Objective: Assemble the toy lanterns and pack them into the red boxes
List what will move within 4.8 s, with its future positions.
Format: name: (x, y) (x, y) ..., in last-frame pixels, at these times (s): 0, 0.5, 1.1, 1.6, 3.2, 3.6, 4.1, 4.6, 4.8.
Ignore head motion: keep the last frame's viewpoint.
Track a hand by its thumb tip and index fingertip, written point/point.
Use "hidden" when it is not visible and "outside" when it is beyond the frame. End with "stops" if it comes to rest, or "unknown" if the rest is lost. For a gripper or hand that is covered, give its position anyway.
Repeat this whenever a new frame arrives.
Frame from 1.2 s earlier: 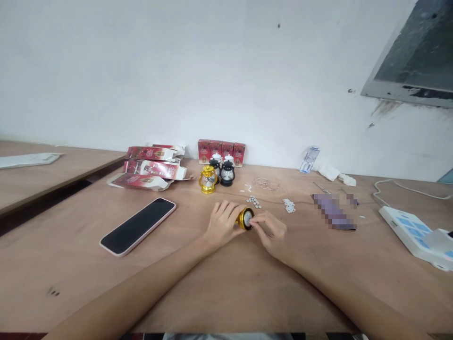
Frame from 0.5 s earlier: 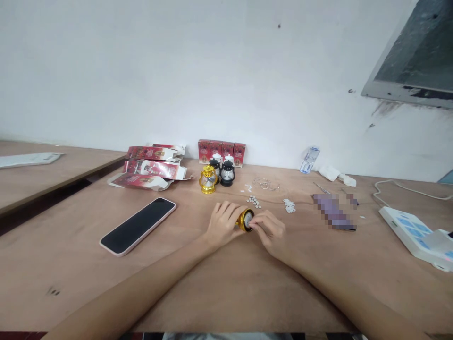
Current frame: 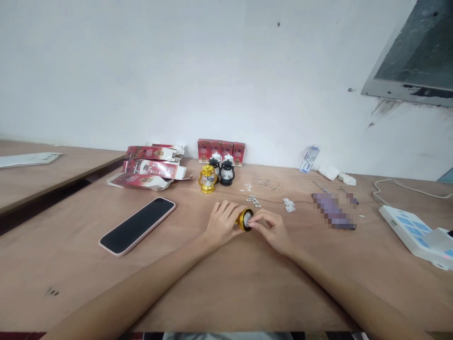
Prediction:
gold toy lantern: (243, 219) (245, 221) (243, 218) (239, 212) (235, 207) stops
small thin metal ring: hidden hidden hidden hidden (289, 188) (269, 198) (263, 202) stops
left hand: (251, 225)/(246, 209) (251, 226)/(247, 210) (241, 220)/(252, 215) (244, 217)/(238, 204) (241, 211)/(232, 200) (233, 196)/(229, 196) stops
right hand: (251, 223)/(250, 225) (254, 211)/(258, 213) (246, 182)/(248, 178) (278, 171)/(276, 173) (289, 178)/(286, 177) (268, 198)/(269, 201) (266, 202)/(267, 206) stops

